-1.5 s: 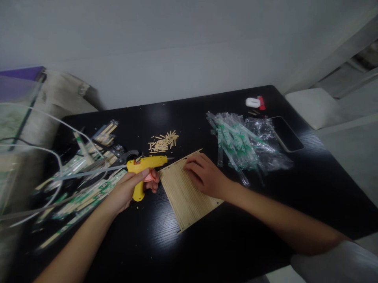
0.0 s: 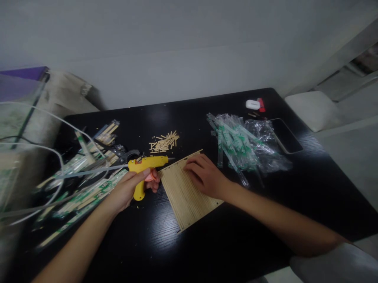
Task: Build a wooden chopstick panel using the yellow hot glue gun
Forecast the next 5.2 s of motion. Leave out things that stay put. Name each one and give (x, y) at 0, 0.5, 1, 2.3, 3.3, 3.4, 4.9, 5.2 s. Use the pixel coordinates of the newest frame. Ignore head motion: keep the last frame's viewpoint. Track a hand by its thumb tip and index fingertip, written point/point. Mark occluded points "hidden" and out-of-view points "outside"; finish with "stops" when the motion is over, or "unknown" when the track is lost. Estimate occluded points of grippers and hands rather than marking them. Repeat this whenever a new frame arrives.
left hand: (152, 169)/(158, 177) (153, 169)/(156, 178) (153, 169)/(158, 178) (153, 166)/(159, 176) (160, 172)/(161, 180) (161, 173)/(162, 181) (159, 176)/(161, 183) (159, 176)/(161, 183)
right hand: (190, 172)/(184, 172) (190, 172)/(184, 172) (191, 168)/(185, 168) (188, 174)/(179, 163) (189, 174)/(184, 162) (195, 167)/(188, 157) (202, 162)/(198, 151) (201, 162)/(196, 153)

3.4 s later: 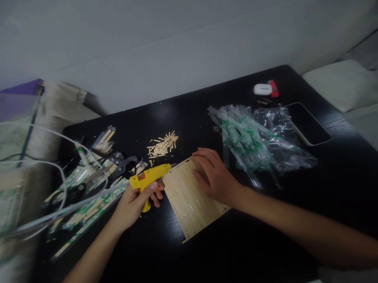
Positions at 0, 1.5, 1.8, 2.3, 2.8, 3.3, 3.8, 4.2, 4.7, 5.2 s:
wooden chopstick panel: (194, 195) (195, 195) (195, 195) (196, 184) (195, 183) (193, 181) stops
right hand: (196, 171)/(188, 161) (205, 165)/(198, 153) (204, 164)/(196, 155) (208, 159)/(200, 151) (195, 174)/(192, 165) (192, 174)/(190, 165) stops

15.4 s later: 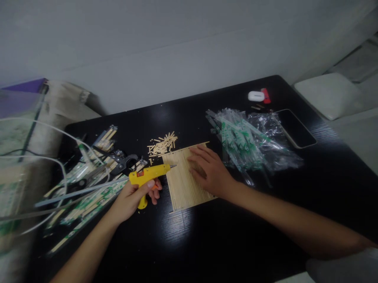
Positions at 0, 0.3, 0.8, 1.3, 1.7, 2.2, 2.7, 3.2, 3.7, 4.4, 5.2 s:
yellow hot glue gun: (147, 176) (148, 176) (148, 176) (150, 181) (151, 200) (150, 197) (153, 197) (153, 197) (153, 198) (154, 197) (157, 195)
left hand: (156, 179)/(161, 187) (156, 180)/(160, 187) (155, 180)/(160, 188) (156, 187)/(159, 195) (154, 208)/(150, 216) (154, 203)/(145, 214) (159, 204)/(147, 214) (159, 203)/(148, 213) (159, 205)/(153, 213) (159, 204)/(153, 212) (163, 201)/(159, 210)

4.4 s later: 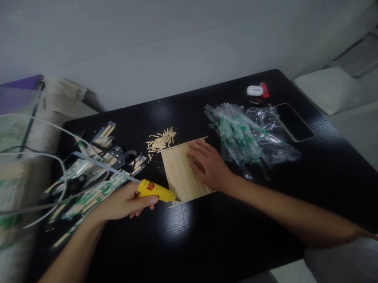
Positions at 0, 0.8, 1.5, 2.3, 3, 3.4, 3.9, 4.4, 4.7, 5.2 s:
yellow hot glue gun: (153, 192) (156, 189) (153, 185) (136, 166) (141, 168) stops
left hand: (159, 198)/(153, 206) (162, 195)/(158, 204) (158, 190)/(154, 202) (146, 166)/(152, 173) (152, 170)/(154, 177) stops
right hand: (192, 162)/(185, 156) (192, 162)/(185, 156) (192, 162)/(186, 156) (192, 162)/(186, 156) (192, 162)/(186, 156) (192, 163)/(186, 156) (193, 162)/(190, 150) stops

